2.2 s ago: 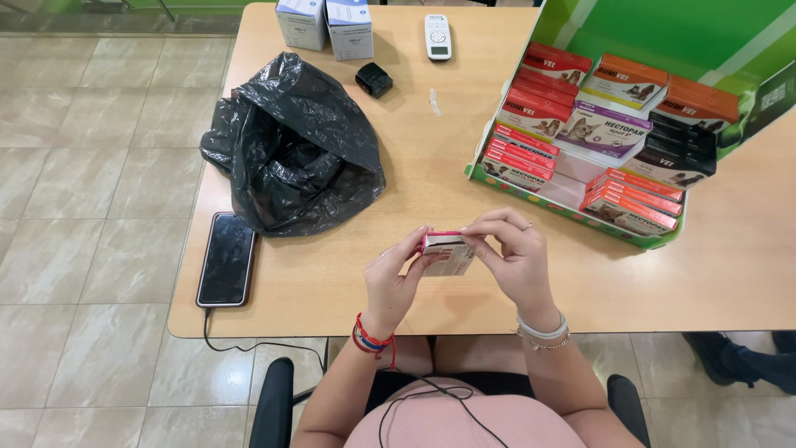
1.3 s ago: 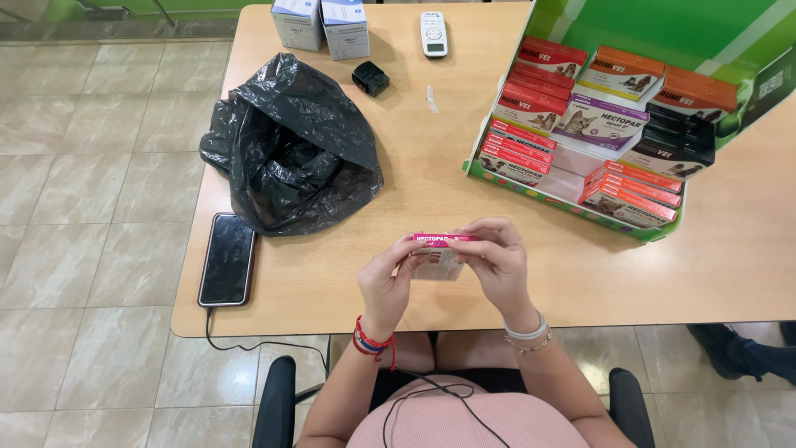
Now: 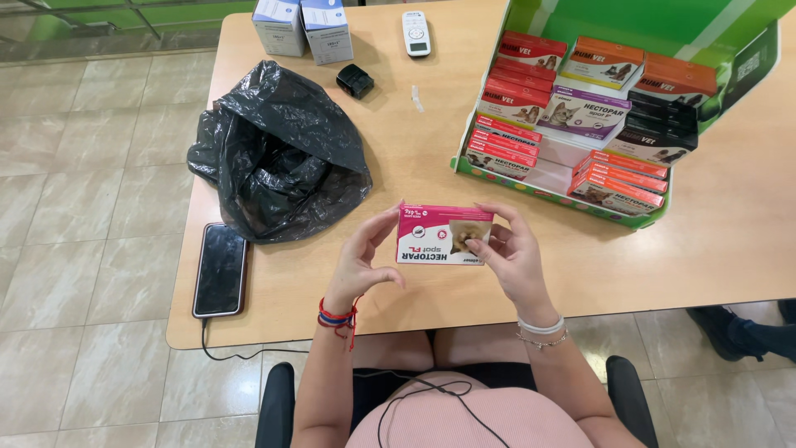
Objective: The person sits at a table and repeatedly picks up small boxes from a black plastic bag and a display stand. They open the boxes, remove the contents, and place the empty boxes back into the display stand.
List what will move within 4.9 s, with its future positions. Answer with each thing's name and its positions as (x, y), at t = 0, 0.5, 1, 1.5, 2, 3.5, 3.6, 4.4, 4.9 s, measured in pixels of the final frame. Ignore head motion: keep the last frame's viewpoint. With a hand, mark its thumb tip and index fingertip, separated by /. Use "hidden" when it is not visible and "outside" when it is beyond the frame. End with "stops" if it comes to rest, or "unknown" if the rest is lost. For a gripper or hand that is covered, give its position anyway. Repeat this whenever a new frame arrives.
pink and white Hectopar cat box: (444, 235) (465, 233) (437, 223) (444, 235) (588, 124) (584, 129) (587, 128) (589, 125) (602, 98)
purple and white Hectopar box: (582, 115) (582, 115) (582, 115) (582, 115) (582, 115) (621, 75) (630, 64) (613, 82) (607, 82)
left hand: (408, 289)/(395, 210) (438, 257)/(432, 224) (473, 257)/(457, 239) (478, 256)/(461, 241) (453, 249)/(446, 234) (593, 62)/(598, 59) (608, 54)/(612, 48) (588, 62)/(595, 65) (599, 69)/(603, 64)
right hand: (465, 246)/(481, 208) (476, 231)/(527, 183) (434, 217)/(440, 165) (461, 243)/(461, 213) (608, 130)/(614, 108) (627, 134)/(615, 117) (628, 135)/(615, 117) (620, 134)/(616, 115) (644, 100)/(632, 86)

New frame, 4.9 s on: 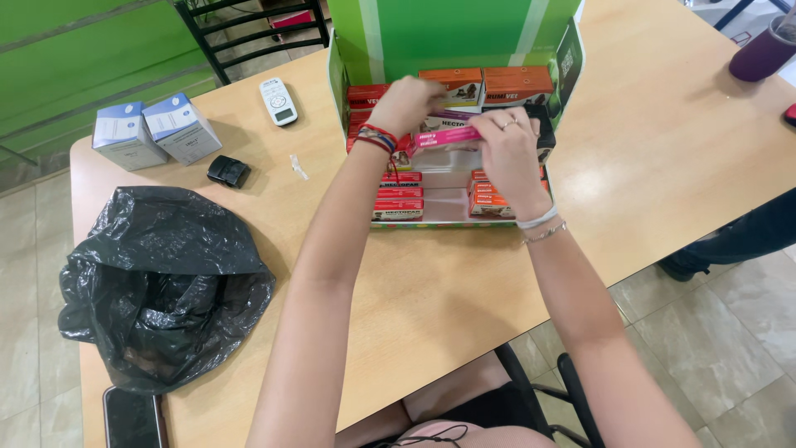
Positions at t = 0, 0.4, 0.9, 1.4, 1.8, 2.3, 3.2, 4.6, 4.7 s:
pink and white Hectopar cat box: (448, 142) (450, 129) (449, 126) (446, 129) (446, 142) stops
purple and white Hectopar box: (450, 121) (459, 149) (444, 126) stops
black plastic bag: (168, 287) (168, 287) (168, 287) (168, 287) (168, 287) (168, 287) (168, 287) (115, 308) (115, 312)
left hand: (444, 105)/(447, 98) (428, 138)/(428, 119) (422, 126)/(418, 127) (402, 158)/(424, 107) (411, 156)/(431, 125) (409, 164)/(409, 125) (163, 330)/(163, 322) outside outside
right hand: (485, 132)/(469, 123) (488, 117)/(470, 107) (484, 113)/(467, 98) (476, 117)/(463, 103) (467, 141)/(463, 120) (465, 149)/(469, 117) (347, 327)/(337, 321) (134, 282)/(93, 278) (122, 297)/(86, 299)

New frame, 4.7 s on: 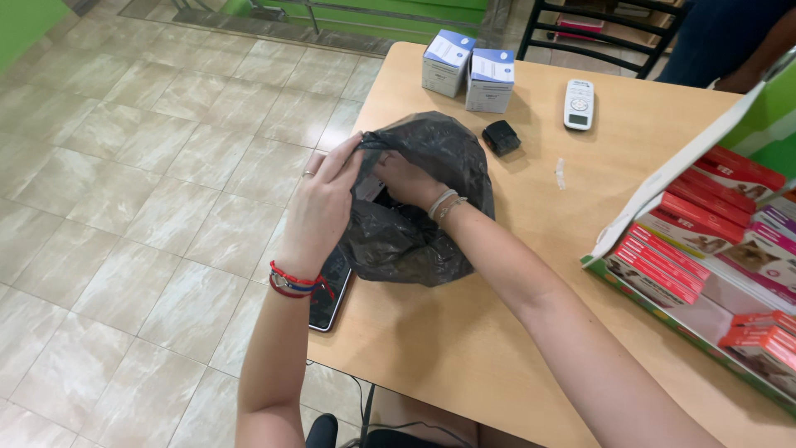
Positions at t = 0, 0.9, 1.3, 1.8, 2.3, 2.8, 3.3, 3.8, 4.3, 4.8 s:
pink and white Hectopar cat box: hidden hidden (401, 181) (437, 201) (570, 281) (558, 325) (537, 309) (544, 301) (535, 315) (540, 300)
left hand: (350, 182)/(367, 148) (326, 176)/(336, 145) (308, 184)/(313, 145) (329, 178)/(333, 145) (379, 171)/(377, 134) (533, 303)/(542, 277) (525, 289)/(522, 267) (572, 354)/(589, 314) (531, 304)/(539, 270) (524, 297)/(521, 253)
right hand: (382, 180)/(363, 164) (360, 159)/(363, 151) (419, 223)/(390, 151) (432, 241)/(429, 167) (603, 262)/(558, 242) (561, 298)/(540, 303) (549, 319)/(541, 275) (544, 316)/(533, 272) (544, 322)/(541, 297) (546, 307)/(555, 285)

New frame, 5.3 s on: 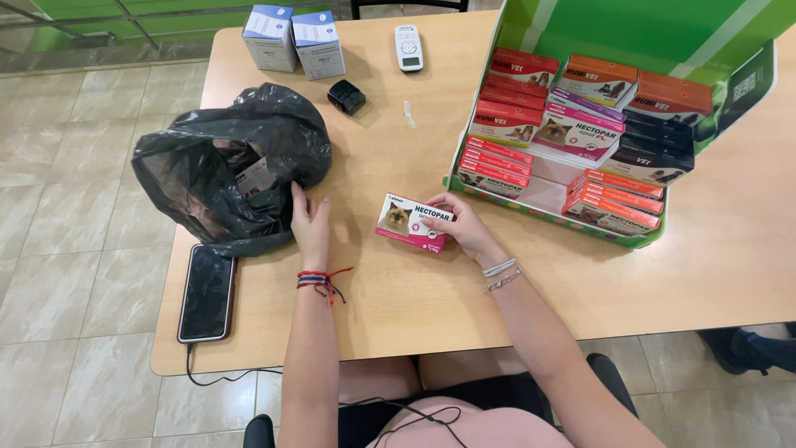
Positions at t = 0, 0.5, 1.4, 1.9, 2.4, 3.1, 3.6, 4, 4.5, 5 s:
pink and white Hectopar cat box: (414, 223) (416, 222) (418, 223) (413, 230) (410, 228) (409, 228) (409, 227) (413, 227) (396, 219) (407, 235)
left hand: (325, 201)/(293, 184) (375, 215)/(376, 214) (387, 227)/(380, 218) (398, 237)/(388, 225) (391, 233)/(381, 224) (385, 231)/(373, 222) (386, 228)/(369, 223) (393, 232)/(383, 221) (380, 231)/(365, 213) (399, 250)/(398, 230)
right hand: (418, 222)/(424, 203) (418, 223)/(422, 200) (420, 214)/(424, 195) (417, 221)/(422, 204) (411, 224)/(419, 201) (408, 225)/(417, 202) (410, 223)/(420, 202) (412, 223)/(422, 202) (425, 223)/(441, 207) (416, 246)/(421, 223)

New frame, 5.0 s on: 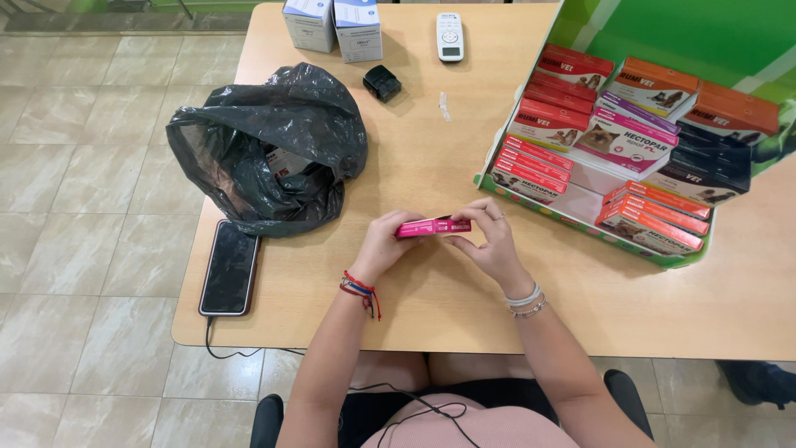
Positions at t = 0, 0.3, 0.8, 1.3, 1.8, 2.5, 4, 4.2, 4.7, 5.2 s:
left hand: (424, 241)/(425, 221) (421, 239)/(426, 224) (428, 236)/(431, 225) (417, 227)/(420, 215) (422, 228)/(419, 215) (418, 225)/(421, 211) (421, 222)/(421, 212) (427, 227)/(424, 215) (415, 219)/(417, 209) (418, 215)/(424, 200)
right hand: (444, 238)/(452, 216) (445, 239)/(446, 222) (450, 238)/(456, 235) (448, 237)/(447, 229) (433, 243)/(426, 231) (454, 216)/(467, 206) (457, 218)/(436, 214) (460, 215)/(440, 212) (458, 225)/(443, 213) (456, 216)/(459, 210)

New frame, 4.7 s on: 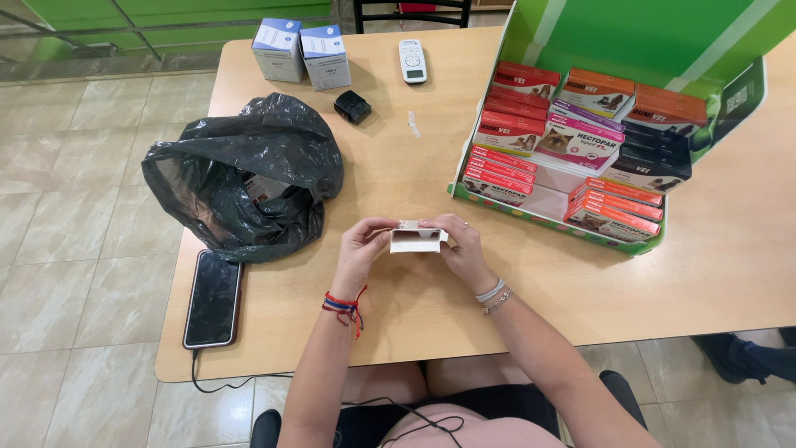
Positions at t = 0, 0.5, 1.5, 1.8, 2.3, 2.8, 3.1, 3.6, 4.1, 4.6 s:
pink and white Hectopar cat box: (417, 235) (421, 229) (433, 217) (436, 219) (456, 207) (489, 212) (471, 244) (478, 257) stops
white plastic tray: hidden hidden hidden hidden (407, 229) (394, 224) (390, 233) (383, 236) (371, 250) (342, 258)
small pink pipette: hidden hidden hidden hidden (409, 291) (409, 291) (409, 291) (409, 291) (406, 288) (418, 266)
left hand: (396, 233)/(396, 223) (398, 228)/(402, 214) (402, 232)/(395, 222) (406, 234)/(409, 220) (408, 236)/(397, 216) (381, 235)/(375, 218) (377, 242)/(367, 227) (375, 251)/(360, 247) (366, 271)/(349, 270) (347, 280)/(343, 276)
right hand: (437, 235)/(421, 224) (434, 226)/(436, 219) (439, 223)/(464, 194) (441, 222)/(459, 194) (471, 206)/(495, 183) (501, 214)/(523, 202) (479, 272)/(480, 270) (490, 297)/(485, 293) (402, 322)/(393, 312) (417, 292)/(409, 287)

